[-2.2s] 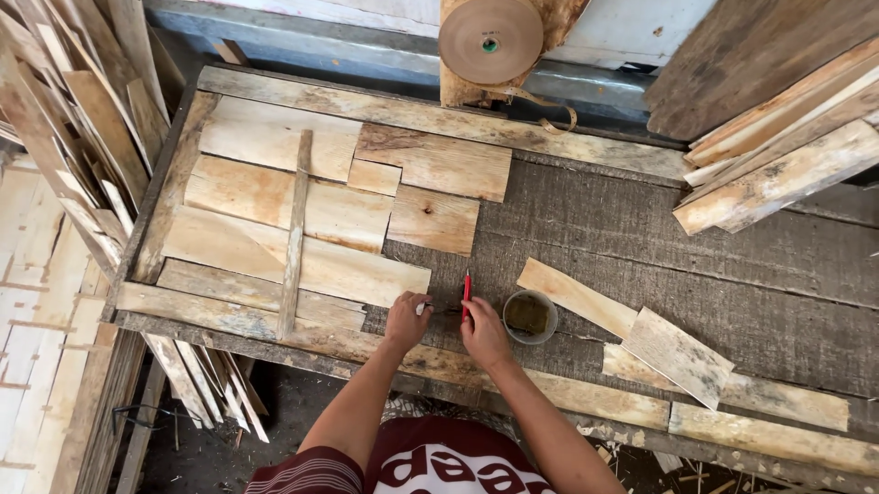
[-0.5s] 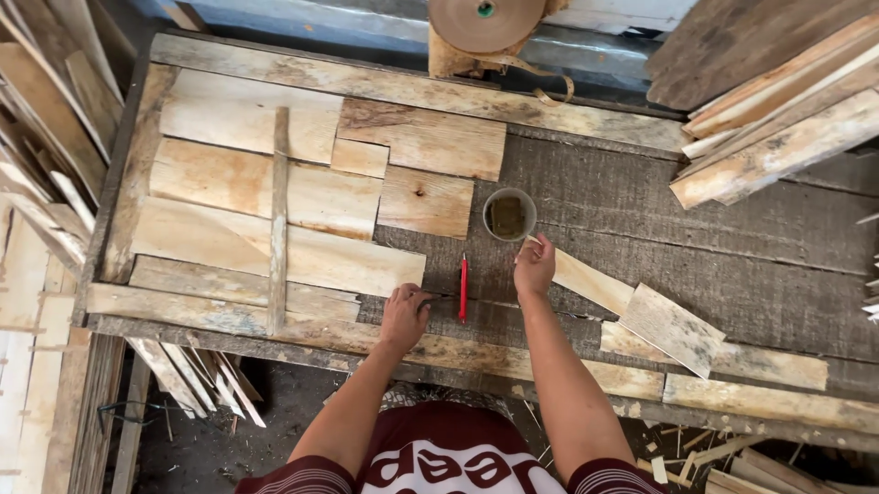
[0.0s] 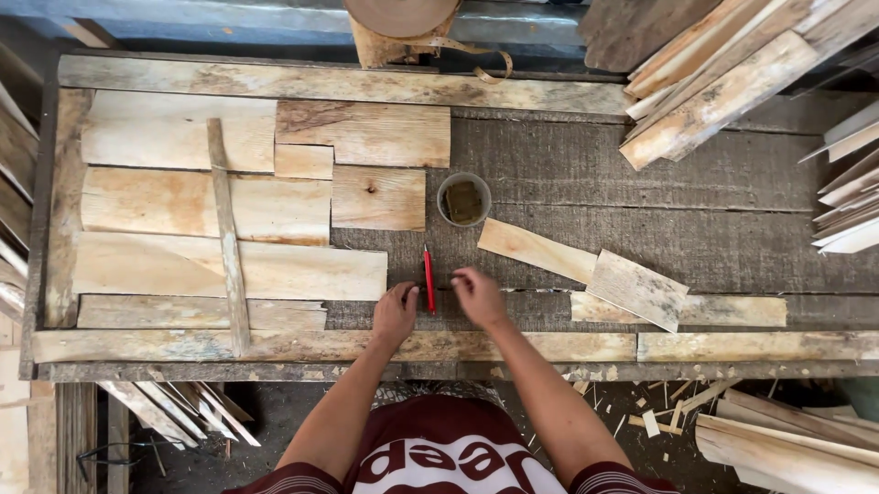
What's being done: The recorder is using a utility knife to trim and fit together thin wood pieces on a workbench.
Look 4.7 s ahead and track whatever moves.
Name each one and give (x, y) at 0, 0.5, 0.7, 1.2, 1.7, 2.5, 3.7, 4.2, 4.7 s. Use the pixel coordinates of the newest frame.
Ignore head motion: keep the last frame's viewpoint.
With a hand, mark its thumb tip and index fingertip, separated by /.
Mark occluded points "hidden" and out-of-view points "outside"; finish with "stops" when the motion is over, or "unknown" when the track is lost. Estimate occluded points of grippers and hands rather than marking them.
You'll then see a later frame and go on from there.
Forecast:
red utility knife: (429, 280) (467, 271) (497, 269) (515, 254) (453, 282) (393, 279) (390, 260) (376, 257) (303, 243)
short pale orange veneer strip: (540, 252) (540, 252) (540, 252) (537, 260) (476, 276) (452, 272) stops
left hand: (415, 288)/(411, 285) (432, 285)/(436, 287) (433, 285)/(436, 284) (432, 291)/(436, 286) (398, 307)/(399, 301) (290, 312)/(276, 283) (271, 304)/(261, 281) (227, 293)/(209, 275) (196, 261)/(172, 234)
right hand: (455, 281)/(455, 274) (481, 284)/(479, 274) (495, 278)/(506, 274) (515, 269)/(530, 257) (455, 292)/(467, 271) (389, 286)/(402, 280) (376, 270)/(384, 260) (366, 267)/(378, 255) (305, 255)/(305, 229)

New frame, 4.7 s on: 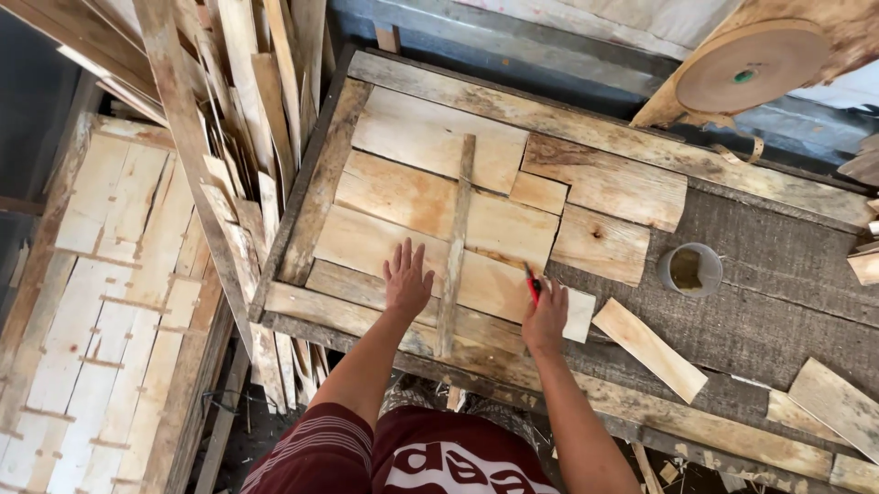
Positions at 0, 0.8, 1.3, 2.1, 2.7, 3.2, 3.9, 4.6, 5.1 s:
red utility knife: (533, 287) (502, 276) (502, 276) (506, 277) (510, 288) (535, 294) (626, 324) (553, 342) (547, 337)
left hand: (432, 274)/(420, 244) (429, 265)/(420, 230) (429, 265)/(420, 230) (442, 273)/(422, 229) (441, 279)/(422, 232) (483, 293)/(486, 263) (507, 330)/(518, 294) (501, 359)/(519, 292) (503, 359)/(520, 293)
right hand: (533, 300)/(544, 276) (505, 292)/(513, 266) (505, 293)/(513, 266) (507, 293)/(516, 266) (511, 297)/(519, 275) (528, 299)/(535, 280) (614, 327)/(626, 318) (544, 349)/(551, 346) (534, 344)/(544, 343)

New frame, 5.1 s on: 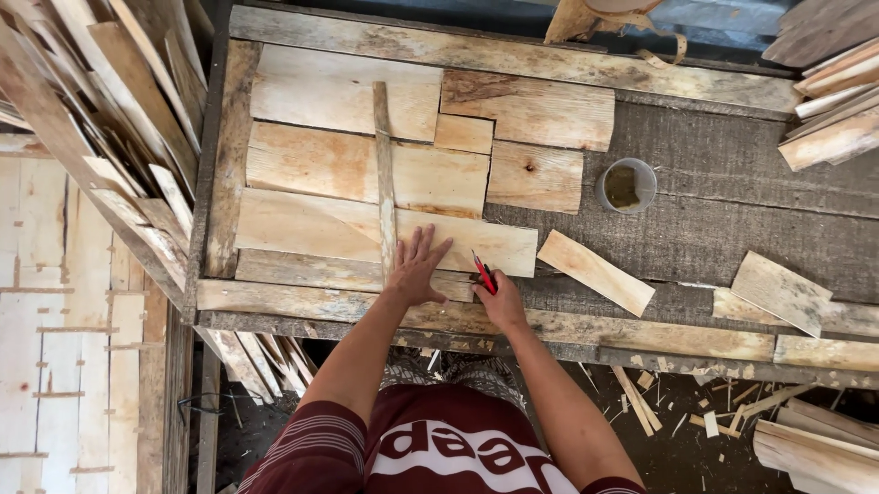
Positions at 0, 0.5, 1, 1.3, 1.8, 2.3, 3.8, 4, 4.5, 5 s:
red utility knife: (485, 276) (577, 260) (567, 273) (516, 296) (511, 296) (507, 298) (508, 295) (529, 287) (538, 288) (537, 287)
short pale orange veneer strip: (595, 273) (599, 278) (588, 287) (543, 299) stops
left hand: (445, 307)/(449, 238) (451, 279)/(450, 243) (455, 293)/(449, 242) (455, 294)/(450, 242) (455, 292)/(449, 242) (455, 293)/(448, 242) (459, 305)/(449, 241) stops
right hand: (473, 286)/(483, 282) (563, 284)/(586, 249) (561, 297)/(572, 267) (518, 320)/(518, 288) (514, 318)/(514, 287) (512, 318)/(510, 290) (513, 321)/(511, 289) (522, 312)/(528, 280) (536, 322)/(543, 279) (537, 318)/(542, 279)

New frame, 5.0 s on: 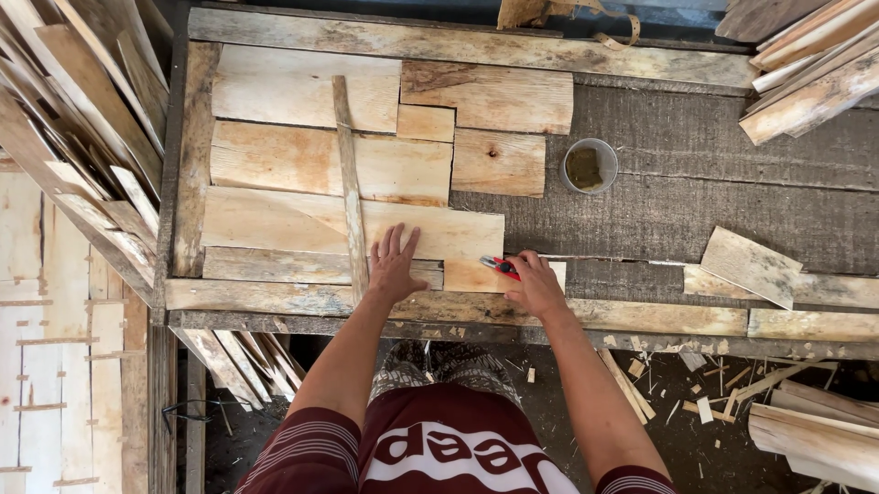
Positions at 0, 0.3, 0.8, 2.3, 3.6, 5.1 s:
red utility knife: (504, 268) (504, 268) (503, 267) (547, 263) (518, 286) (506, 280)
left hand: (429, 290)/(415, 227) (429, 291)/(415, 227) (429, 289)/(415, 227) (490, 301)/(500, 275) (480, 309)/(494, 281) (479, 310)/(494, 281)
right hand: (506, 298)/(509, 259) (505, 301)/(509, 261) (497, 298)/(508, 258) (539, 271)/(548, 266) (518, 302)/(522, 283) (502, 304)/(516, 268)

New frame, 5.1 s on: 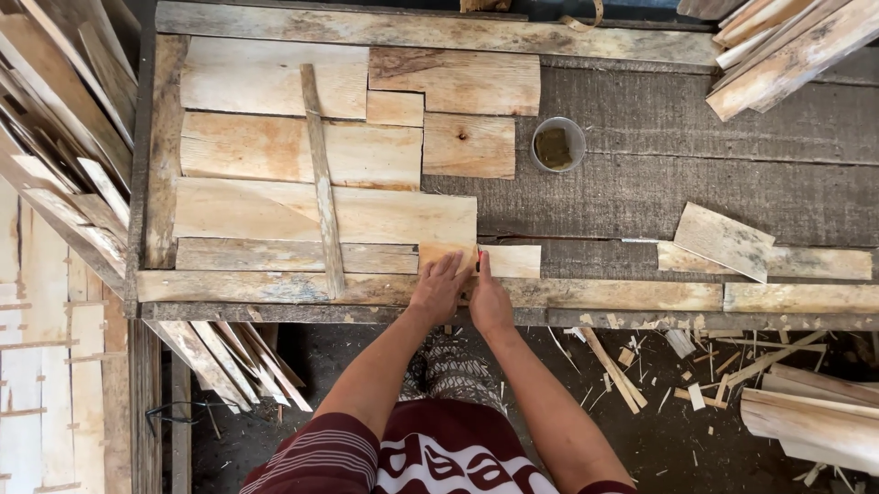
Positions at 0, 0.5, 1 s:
left hand: (455, 294)/(469, 265) (454, 294)/(468, 265) (413, 273)/(411, 254)

